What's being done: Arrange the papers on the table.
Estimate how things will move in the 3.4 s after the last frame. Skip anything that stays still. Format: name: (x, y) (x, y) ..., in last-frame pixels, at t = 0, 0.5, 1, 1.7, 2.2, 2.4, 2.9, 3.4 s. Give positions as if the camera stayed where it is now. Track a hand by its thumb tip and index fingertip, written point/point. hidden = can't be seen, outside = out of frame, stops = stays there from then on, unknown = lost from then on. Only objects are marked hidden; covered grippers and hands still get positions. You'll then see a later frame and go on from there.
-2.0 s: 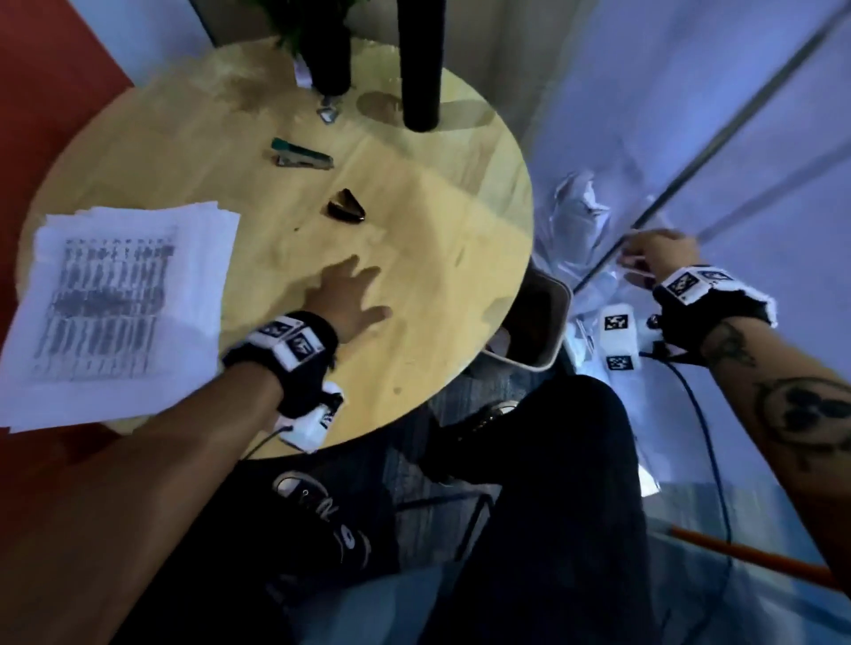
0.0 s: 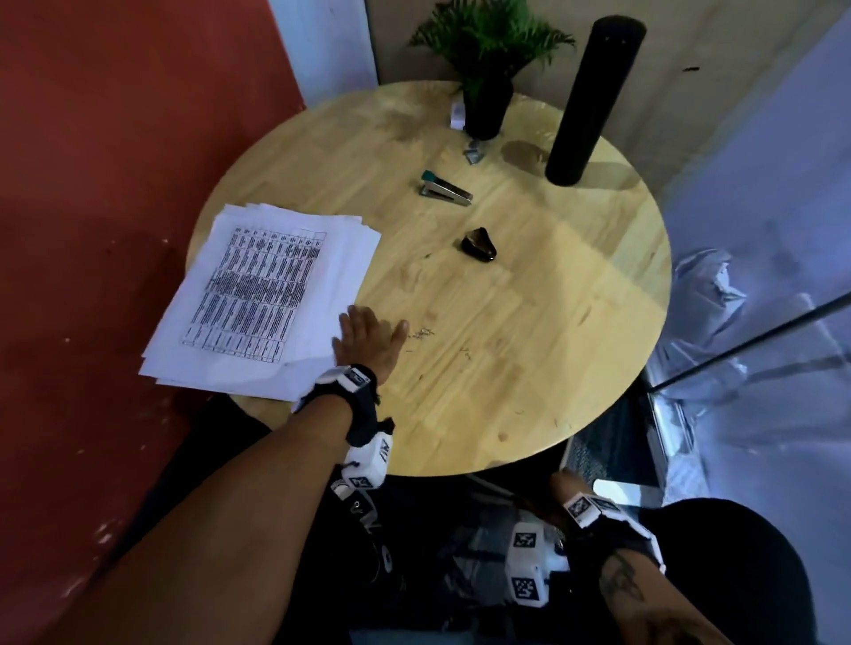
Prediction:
small waste bin with light rim: (525, 479) (538, 471) (537, 467) (573, 467) (585, 466) (589, 468) (593, 468) (598, 473)
left hand: (406, 326)/(367, 309) (445, 270)/(416, 252) (447, 335)/(429, 306) (495, 371)/(479, 333) (515, 354)/(494, 335) (532, 356)/(505, 335) (563, 392)/(539, 362) (526, 382)/(486, 356)
right hand: (543, 475)/(548, 479) (523, 481)/(550, 464) (543, 463)/(549, 462) (591, 519)/(585, 499) (583, 513)/(579, 494) (585, 514)/(583, 500) (590, 513)/(586, 495) (596, 511)/(598, 499)

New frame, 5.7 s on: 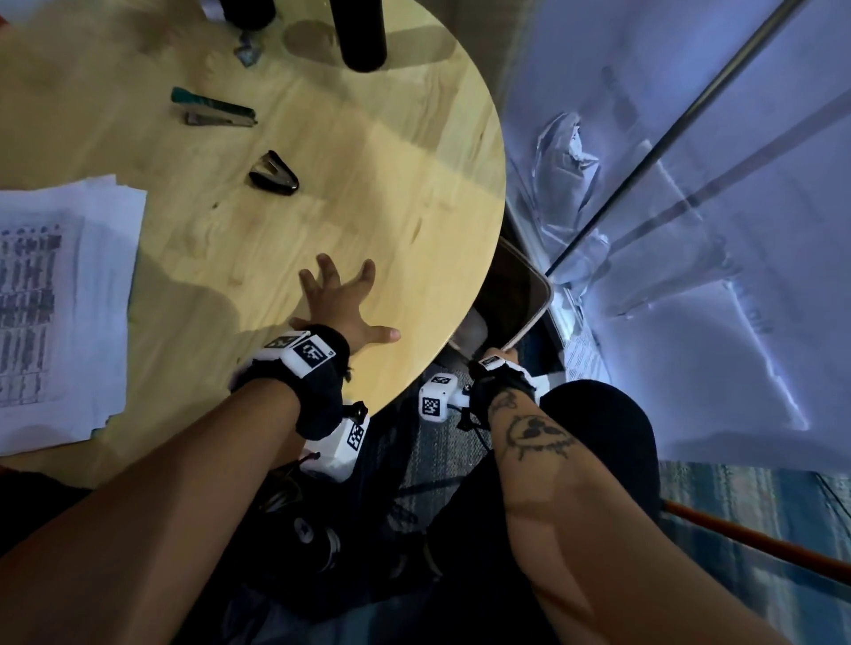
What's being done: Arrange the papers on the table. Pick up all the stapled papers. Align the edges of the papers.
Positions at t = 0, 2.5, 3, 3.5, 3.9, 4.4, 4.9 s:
stack of printed papers: (56, 309) (148, 289) (288, 295) (285, 271) (298, 263) (263, 186) (231, 157)
right hand: (476, 351)/(483, 352) (115, 296)/(143, 290) (269, 314)/(292, 308) (287, 278)/(319, 270) (320, 279)/(335, 266) (268, 250)/(297, 179) (227, 182)/(217, 101)

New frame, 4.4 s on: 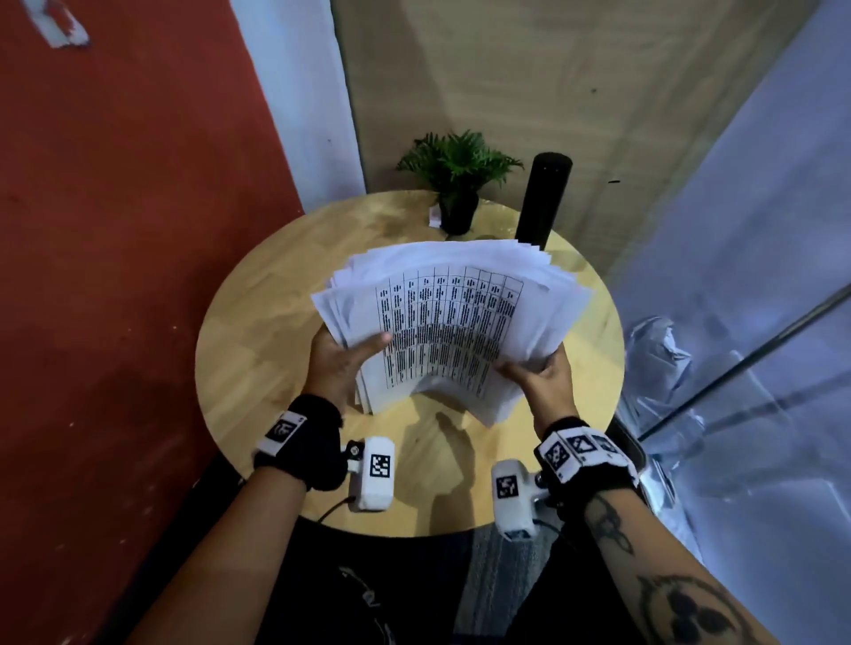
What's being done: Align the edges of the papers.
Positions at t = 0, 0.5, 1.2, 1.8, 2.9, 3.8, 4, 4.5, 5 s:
stack of printed papers: (449, 326) (447, 309) (449, 330) (446, 328) (441, 335) (438, 322) (432, 329) (429, 326) (425, 323)
left hand: (390, 340)/(382, 315) (378, 308)/(373, 281) (381, 328)/(375, 298) (390, 324)/(369, 289) (373, 290)/(346, 274) (403, 329)/(359, 290) (377, 329)/(363, 293) (382, 327)/(359, 294) (346, 258)/(328, 280)
right hand: (495, 368)/(523, 333) (508, 330)/(517, 294) (516, 331)/(529, 305) (496, 326)/(533, 298) (487, 307)/(539, 264) (481, 331)/(502, 280) (480, 325)/(489, 287) (477, 319)/(511, 292) (498, 291)/(527, 259)

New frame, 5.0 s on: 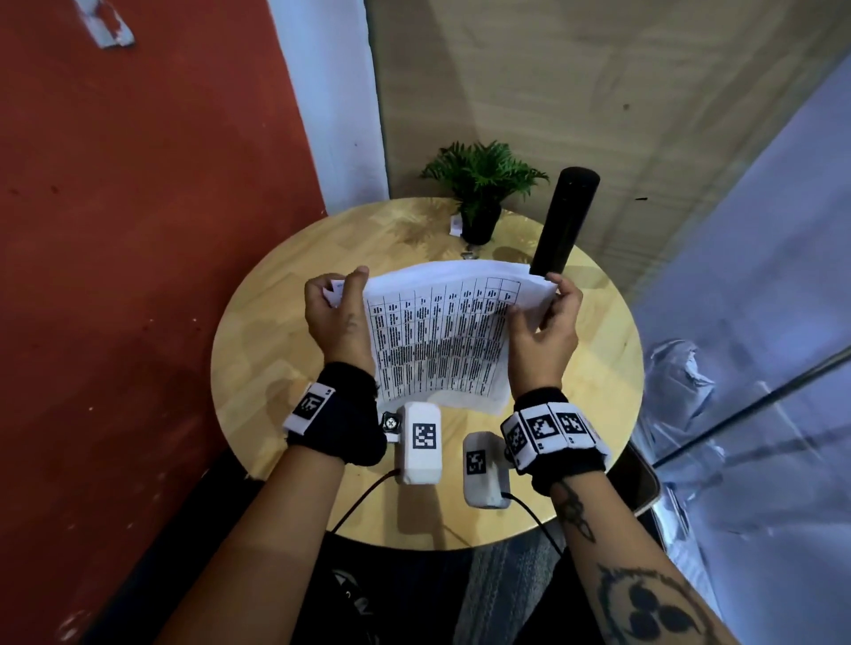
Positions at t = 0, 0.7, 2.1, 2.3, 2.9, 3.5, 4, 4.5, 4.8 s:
stack of printed papers: (440, 335) (445, 332) (448, 331) (437, 352) (435, 353) (435, 343) (433, 333) (405, 381) (392, 416)
left hand: (365, 265)/(346, 286) (388, 256)/(340, 251) (347, 252)/(345, 281) (346, 267)/(342, 293) (342, 270)/(342, 298) (392, 342)/(353, 317) (381, 340)/(365, 321) (350, 358)/(346, 342) (342, 397)/(331, 406)
right hand: (516, 306)/(548, 276) (521, 311)/(509, 259) (514, 311)/(538, 290) (516, 337)/(544, 263) (510, 338)/(547, 277) (489, 345)/(510, 320) (492, 348)/(501, 338) (456, 378)/(474, 363) (458, 405)/(464, 399)

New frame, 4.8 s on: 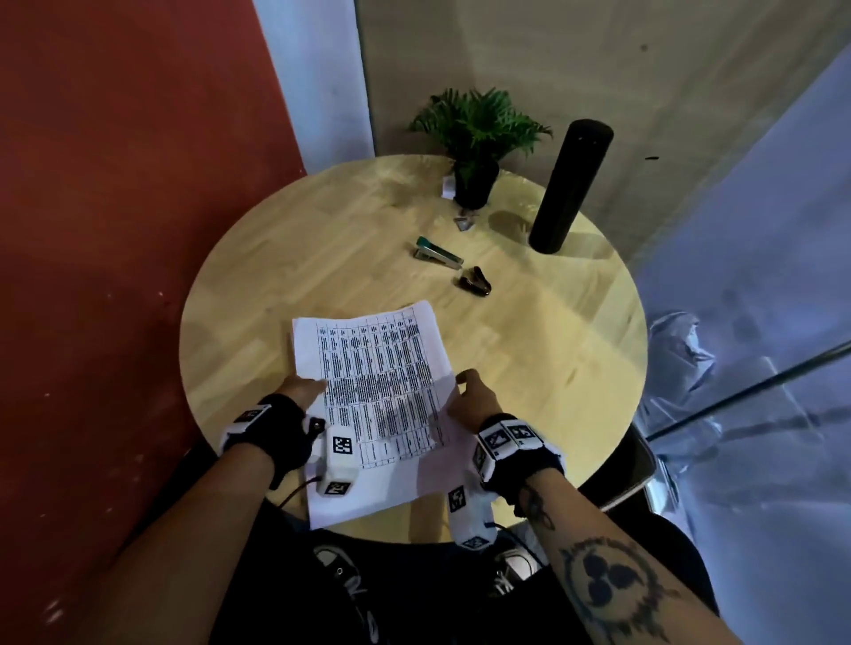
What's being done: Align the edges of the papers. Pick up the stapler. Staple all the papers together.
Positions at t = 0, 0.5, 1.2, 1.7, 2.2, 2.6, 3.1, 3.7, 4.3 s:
stack of printed papers: (382, 399) (387, 386) (396, 391) (395, 391) (394, 382) (399, 335) (440, 325) (418, 349) (414, 344)
green and metal stapler: (437, 253) (437, 253) (417, 241) (443, 229) (460, 352) (496, 318) (529, 368) (528, 338) (525, 322)
left hand: (327, 379)/(316, 388) (335, 364)/(318, 366) (333, 363)/(311, 362) (335, 363)/(321, 364) (346, 363)/(334, 343) (349, 319)/(335, 285) (378, 339)/(348, 310) (327, 259)/(305, 288) (312, 301)/(303, 292)
right hand: (452, 389)/(458, 381) (453, 385)/(465, 376) (435, 264)/(441, 239) (460, 230)/(458, 236) (459, 369)/(462, 374) (469, 331)/(478, 324) (496, 355)/(506, 364) (490, 298)/(572, 242) (502, 296)/(523, 262)

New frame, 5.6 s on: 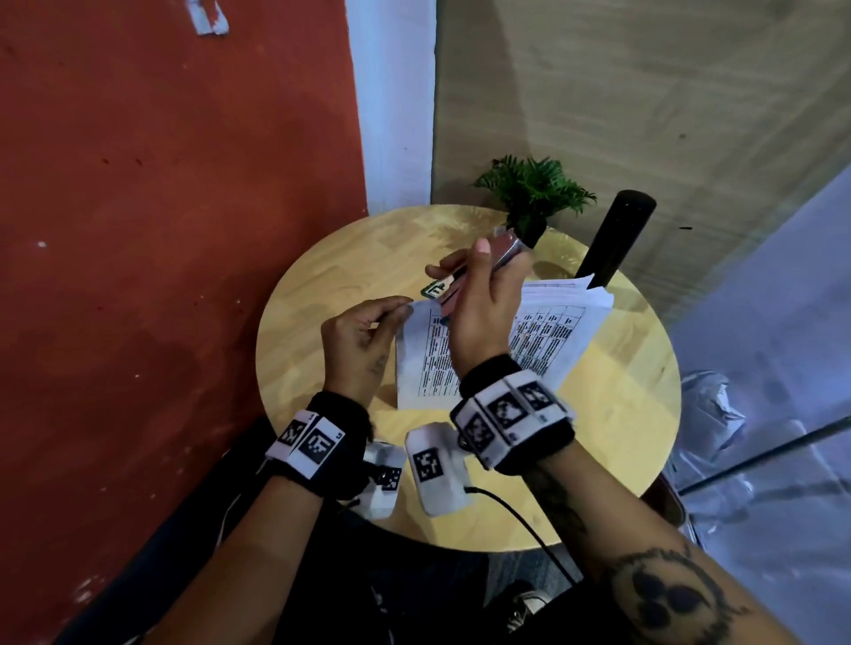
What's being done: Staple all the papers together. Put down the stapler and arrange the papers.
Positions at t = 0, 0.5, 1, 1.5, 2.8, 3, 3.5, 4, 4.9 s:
stack of printed papers: (532, 340) (527, 342) (526, 339) (520, 321) (487, 354) (486, 352) (483, 348) (467, 436) (464, 406)
green and metal stapler: (472, 267) (459, 260) (422, 265) (424, 278) (588, 350) (584, 348) (587, 344) (545, 408) (533, 389)
left hand: (401, 307)/(405, 299) (395, 307)/(402, 299) (388, 315)/(402, 302) (413, 311)/(430, 293) (431, 325)/(423, 319) (425, 319)/(430, 315) (427, 290)/(423, 277) (423, 374)/(407, 366) (416, 372)/(411, 372)
right hand: (485, 241)/(483, 250) (431, 244)/(458, 239) (397, 249)/(423, 247) (399, 254)/(421, 277) (552, 344)/(569, 327) (551, 346)/(555, 333) (551, 333)/(562, 338) (520, 405)/(536, 408) (519, 396)/(528, 392)

